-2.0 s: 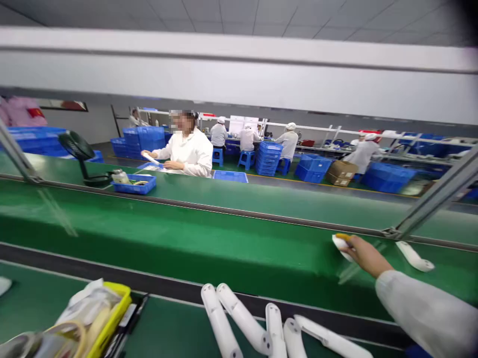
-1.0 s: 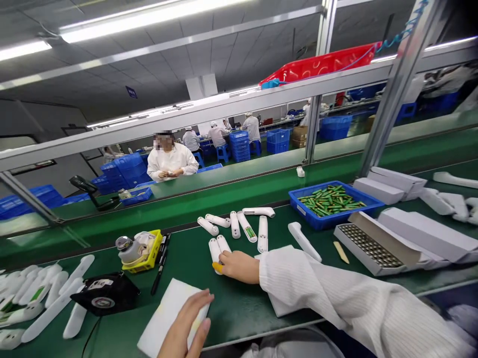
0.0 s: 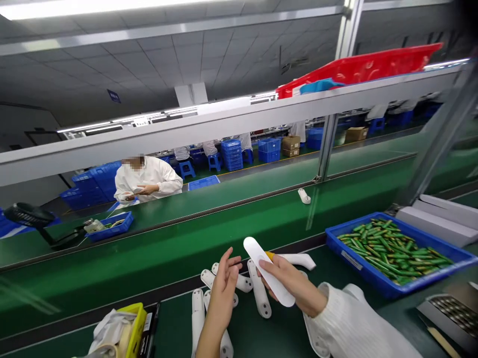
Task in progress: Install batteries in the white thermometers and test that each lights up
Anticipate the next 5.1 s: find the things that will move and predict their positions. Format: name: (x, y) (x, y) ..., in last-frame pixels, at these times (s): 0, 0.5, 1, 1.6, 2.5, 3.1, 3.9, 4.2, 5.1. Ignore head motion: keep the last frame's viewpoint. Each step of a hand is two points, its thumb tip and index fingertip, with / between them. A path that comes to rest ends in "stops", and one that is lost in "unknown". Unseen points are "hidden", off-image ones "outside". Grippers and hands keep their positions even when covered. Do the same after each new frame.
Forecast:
white thermometer: (269, 271) (223, 280) (219, 277) (214, 265) (228, 247) (215, 240) stops
white thermometer: (304, 196) (304, 196) (304, 196) (304, 196) (304, 196) (261, 206) (226, 283) (221, 291) (205, 288)
white thermometer: (240, 281) (240, 281) (240, 281) (240, 281) (240, 281) (236, 299) (246, 329) stops
left hand: (233, 266)/(231, 253) (207, 262)/(211, 248) (208, 263)/(215, 254) (192, 258)/(197, 253) (222, 277)/(219, 264) (232, 301)/(239, 289) (232, 263)/(218, 246) (208, 262)/(212, 248) (184, 265)/(192, 246)
right hand: (261, 262)/(257, 268) (219, 260)/(210, 283) (217, 259)/(209, 274) (217, 265)/(226, 275) (238, 247)/(243, 256) (252, 217)/(254, 213) (353, 246)/(355, 242) unknown

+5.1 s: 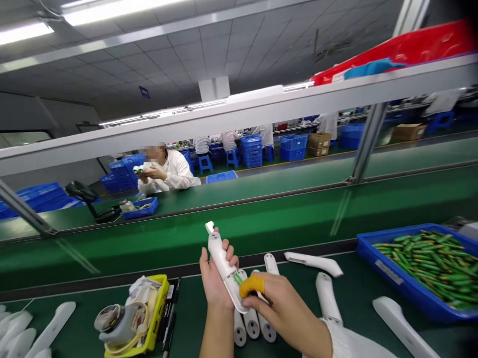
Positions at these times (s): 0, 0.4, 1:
white thermometer: (226, 271) (229, 247) (238, 243)
green battery: (238, 280) (240, 283) (249, 276)
left hand: (208, 246)/(216, 230) (214, 244)/(221, 235) (216, 252)/(226, 246)
right hand: (244, 293)/(243, 298) (237, 295)/(241, 283) (244, 279)/(249, 281)

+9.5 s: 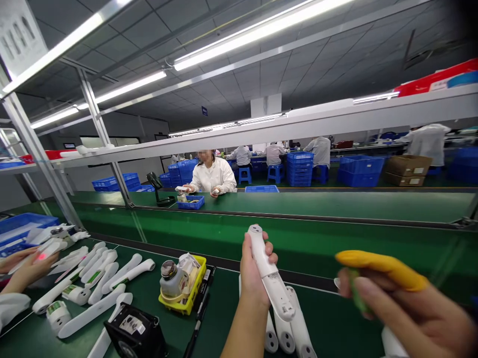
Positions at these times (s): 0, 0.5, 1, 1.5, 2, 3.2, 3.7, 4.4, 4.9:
white thermometer: (269, 271) (257, 265) (255, 264) (261, 264) (263, 269) (286, 256) (268, 252) (273, 264) (274, 265)
green battery: (357, 290) (271, 278) (270, 283) (276, 280) hidden hidden hidden hidden hidden
green battery: hidden hidden (293, 273) (300, 276) (281, 278) hidden hidden hidden hidden
left hand: (247, 231)/(261, 233) (235, 232)/(245, 227) (230, 232)/(240, 224) (235, 233)/(246, 231) (237, 240)/(249, 241) (275, 252)/(280, 238) (254, 232)/(270, 236) (266, 247)/(283, 257) (265, 247)/(284, 258)
right hand: (351, 278)/(342, 263) (278, 293)/(279, 307) (288, 272)/(281, 271) (286, 273)/(283, 281) (277, 282)/(271, 273) (290, 259)/(287, 278) (286, 261)/(284, 264) (280, 260)/(284, 280) (280, 267)/(284, 280)

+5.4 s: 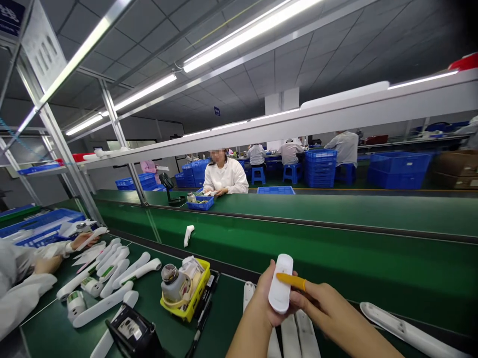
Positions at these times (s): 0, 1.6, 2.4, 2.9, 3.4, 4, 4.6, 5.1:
white thermometer: (281, 283) (282, 282) (296, 269) (333, 256) (333, 260) stops
white thermometer: (407, 332) (407, 332) (407, 332) (407, 332) (407, 332) (443, 338) (271, 270) (267, 267)
green battery: hidden hidden hidden hidden hidden hidden (307, 271) (279, 284)
left hand: (273, 258)/(294, 274) (270, 255)/(290, 274) (268, 255)/(279, 260) (291, 275)/(290, 275) (335, 322)/(332, 314) (445, 353)/(437, 332) (263, 246)/(275, 246) (261, 245)/(265, 241)
right hand: (288, 286)/(294, 303) (292, 283)/(292, 299) (288, 273)/(284, 282) (315, 271)/(320, 268) outside outside (312, 274)/(298, 263) (273, 288)/(273, 285)

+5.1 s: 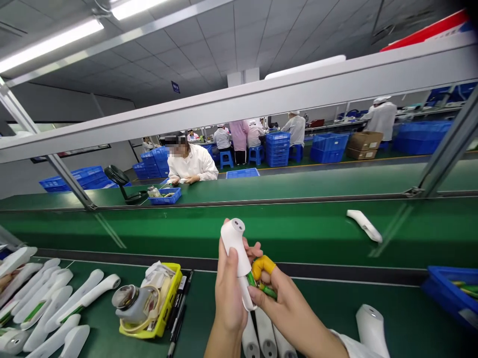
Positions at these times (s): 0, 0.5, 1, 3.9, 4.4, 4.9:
white thermometer: (238, 263) (241, 264) (244, 253) (219, 232) stops
white thermometer: (364, 225) (364, 225) (364, 225) hidden hidden (235, 271)
green battery: (269, 291) (280, 265) hidden hidden hidden hidden
left hand: (230, 245)/(236, 237) (234, 244)/(235, 234) (230, 247)/(226, 231) unknown
right hand: (246, 286)/(246, 281) (273, 263)/(268, 267) (260, 274)/(253, 261) unknown

